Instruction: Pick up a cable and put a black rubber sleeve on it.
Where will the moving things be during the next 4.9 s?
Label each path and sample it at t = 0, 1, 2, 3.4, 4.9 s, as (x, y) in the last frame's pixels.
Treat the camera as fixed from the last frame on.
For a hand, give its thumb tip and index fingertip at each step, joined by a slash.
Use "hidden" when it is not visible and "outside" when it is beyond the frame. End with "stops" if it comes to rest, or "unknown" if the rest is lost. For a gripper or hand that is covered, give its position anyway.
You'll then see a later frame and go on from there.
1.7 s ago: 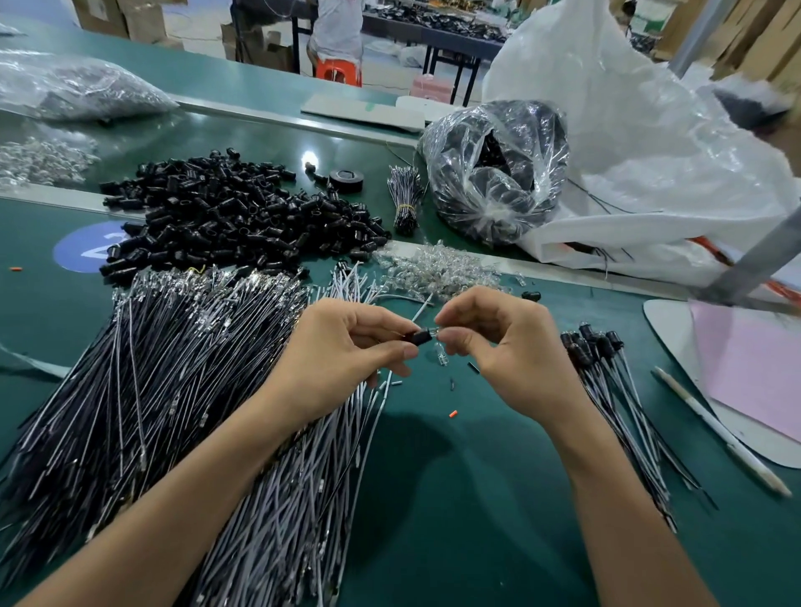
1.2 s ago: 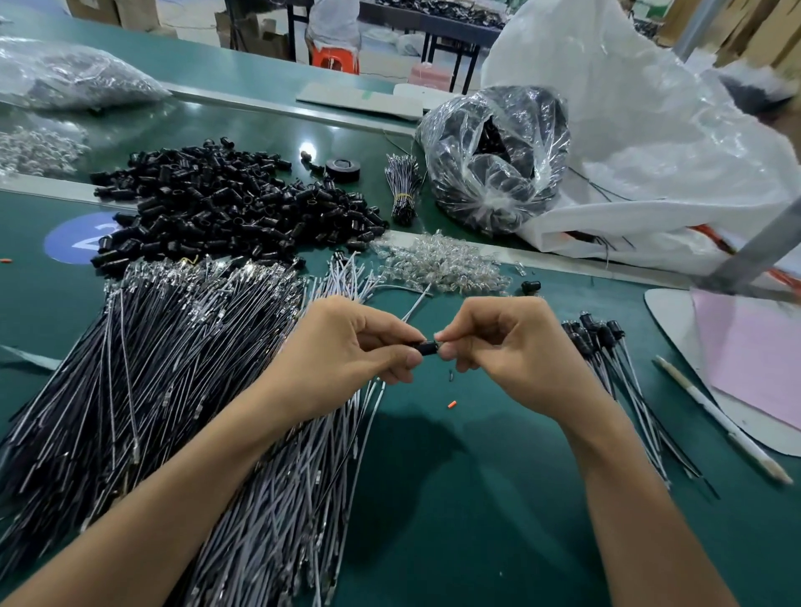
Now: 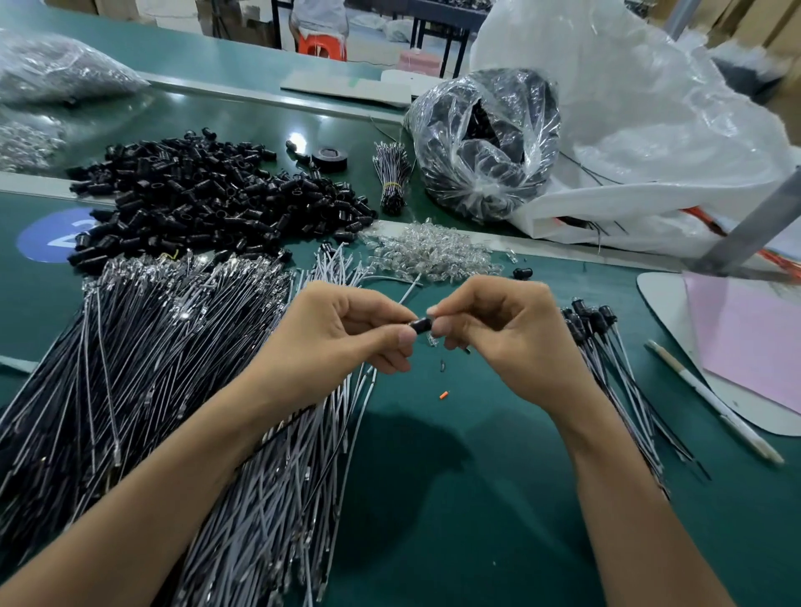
cable pair with black rubber sleeve: (421, 325) (397, 308) (411, 309) (403, 296) (408, 308)
left hand: (411, 339)/(419, 327) (388, 280)/(407, 285) (414, 295)/(438, 290) (398, 289)/(415, 280) (404, 291)/(419, 272)
right hand: (436, 323)/(435, 320) (393, 310)/(377, 329) (407, 311)/(399, 336) (413, 299)/(412, 302) (395, 308)/(391, 296)

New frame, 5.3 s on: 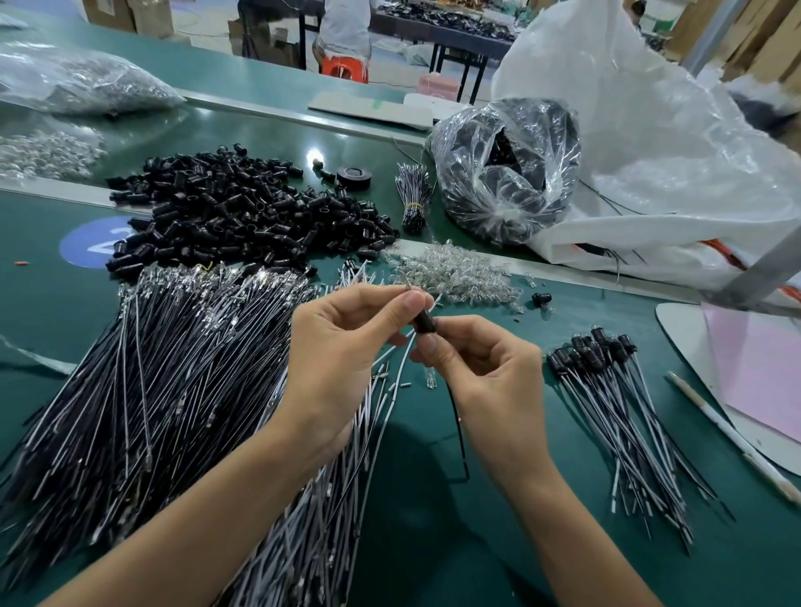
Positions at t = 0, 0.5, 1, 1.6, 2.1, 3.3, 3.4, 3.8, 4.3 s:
cable pair with black rubber sleeve: (427, 328) (424, 327) (420, 327) (422, 328) (423, 331) (427, 353) (436, 339) (440, 335) (428, 330)
left hand: (422, 305)/(422, 296) (417, 296)/(424, 288) (414, 295)/(417, 282) (417, 298)/(423, 287) (421, 301)/(424, 286) (433, 330)/(440, 323) (447, 333)/(454, 306) (450, 337)/(457, 304) (442, 329)/(452, 296)
right hand: (414, 337)/(416, 327) (422, 340)/(410, 340) (415, 341)/(413, 341) (416, 343)/(420, 348) (419, 344)/(429, 353) (415, 352)/(409, 344) (425, 343)/(417, 338) (432, 337)/(430, 344) (413, 348)/(409, 352)

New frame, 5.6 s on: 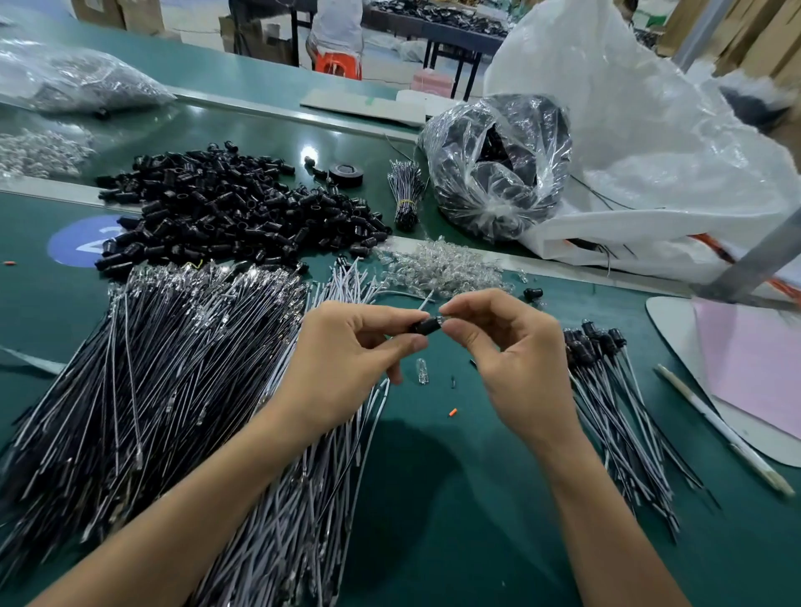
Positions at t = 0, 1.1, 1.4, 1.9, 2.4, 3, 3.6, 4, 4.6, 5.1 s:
cable pair with black rubber sleeve: (425, 327) (437, 346) (490, 308) (609, 381) hidden hidden hidden hidden hidden hidden
thin black cable: hidden hidden hidden hidden hidden hidden hidden (288, 302) (369, 311) (365, 330)
thin grey cable: hidden hidden hidden (398, 345) (386, 345) (382, 351) (384, 352) (387, 349) (392, 350) (395, 344)
left hand: (425, 344)/(433, 320) (433, 360)/(447, 339) (421, 307)/(432, 291) (359, 271)/(360, 261) (268, 293)/(244, 282) (273, 290)/(266, 295) (294, 330)/(294, 331) (301, 302)/(299, 307) (375, 266)/(378, 276) (374, 285)/(375, 295)
right hand: (440, 322)/(439, 312) (433, 355)/(446, 339) (539, 277)/(518, 278) (588, 317)/(588, 308) (409, 326)/(395, 321) (403, 334)/(391, 330) (398, 337)/(386, 334) (401, 342)/(382, 334) (395, 333)/(392, 326) (425, 334)/(409, 331)

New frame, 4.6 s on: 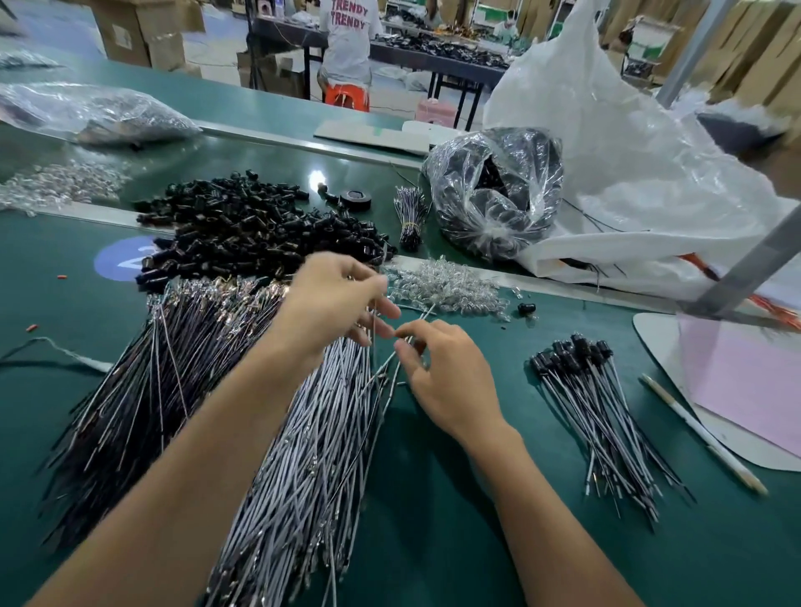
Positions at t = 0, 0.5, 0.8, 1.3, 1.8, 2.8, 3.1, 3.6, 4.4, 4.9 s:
thin black cable: (374, 319) (370, 337) (370, 332) (368, 277) (308, 223) (301, 224) (317, 235) (421, 316) (483, 305) (464, 311)
thin grey cable: (394, 354) (397, 349) (390, 353) (424, 345) (380, 378) hidden hidden hidden hidden hidden
thin grey cable: hidden hidden hidden hidden hidden (317, 374) (373, 348) (433, 321) (488, 305) (469, 311)
left hand: (380, 280)/(382, 288) (379, 297)/(379, 306) (380, 290)/(383, 296) (354, 249)/(355, 250) (292, 209)/(314, 214) (319, 243)/(315, 225) (327, 242)/(330, 238) (428, 324)/(430, 327) (340, 274)/(358, 269) (362, 262)/(373, 259)
right hand: (397, 340)/(394, 334) (423, 341)/(409, 338) (388, 347)/(394, 341) (468, 289)/(515, 260) (410, 336)/(421, 304) (312, 361)/(323, 383) (370, 324)/(369, 323) (431, 284)/(428, 290) (480, 281)/(477, 285) (459, 292)/(458, 296)

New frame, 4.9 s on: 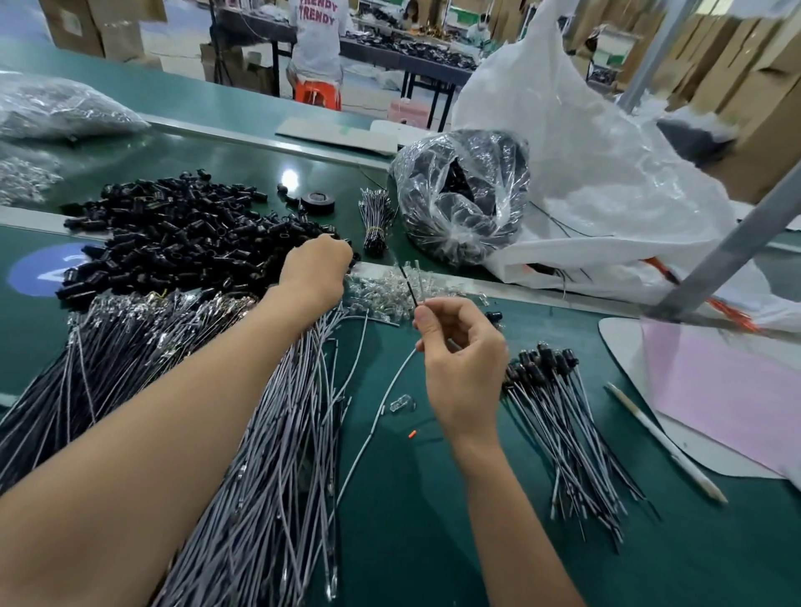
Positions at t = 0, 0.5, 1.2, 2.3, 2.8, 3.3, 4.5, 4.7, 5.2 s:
thin black cable: (425, 325) (411, 329) (404, 329) (383, 336) (383, 335) (381, 333) (364, 319) (338, 299) (448, 372)
thin grey cable: (431, 325) (416, 326) (410, 324) (387, 334) (388, 332) (386, 332) (364, 313) (340, 294) (447, 384)
black rubber sleeve: hidden (344, 293) (355, 314) (325, 294) (334, 299) (337, 299) (386, 325) (412, 320) (465, 283)
left hand: (321, 270)/(334, 266) (339, 286)/(343, 285) (345, 313)/(348, 298) (311, 298)/(314, 283) (317, 302)/(316, 286) (321, 304)/(324, 287) (333, 301)/(329, 283) (273, 273)/(265, 257) (322, 289)/(339, 272)
right hand: (419, 304)/(419, 308) (403, 321)/(400, 323) (401, 318)/(397, 319) (380, 332)/(375, 341) (379, 328)/(377, 335) (377, 329)/(374, 338) (386, 332)/(388, 318) (408, 327)/(409, 315) (460, 294)/(442, 283)

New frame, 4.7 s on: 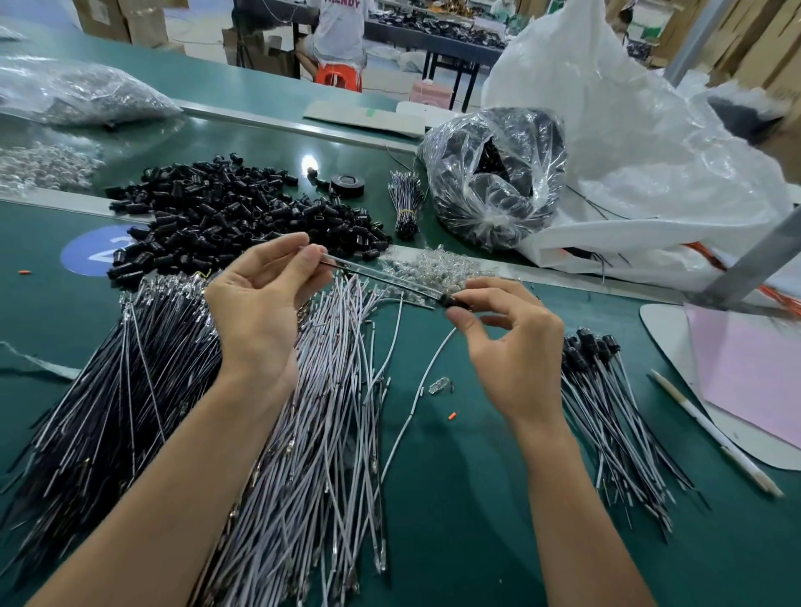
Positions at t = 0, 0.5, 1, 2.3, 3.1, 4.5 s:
thin black cable: (382, 280) (497, 354) (432, 376) (417, 357) (421, 361) (431, 356)
thin grey cable: (384, 275) (495, 367) (409, 382) (419, 363) (426, 367) (438, 369)
black rubber sleeve: (454, 303) (516, 264) (408, 299) (400, 302) (400, 305) (414, 307)
left hand: (320, 252)/(311, 237) (370, 269)/(384, 253) (422, 315)/(427, 298) (392, 281)/(400, 268) (392, 286)/(398, 278) (414, 300)/(414, 283)
right hand: (450, 310)/(451, 297) (512, 275)/(490, 264) (397, 331)/(413, 284) (399, 321)/(385, 333) (399, 323)/(389, 329) (407, 315)/(397, 324)

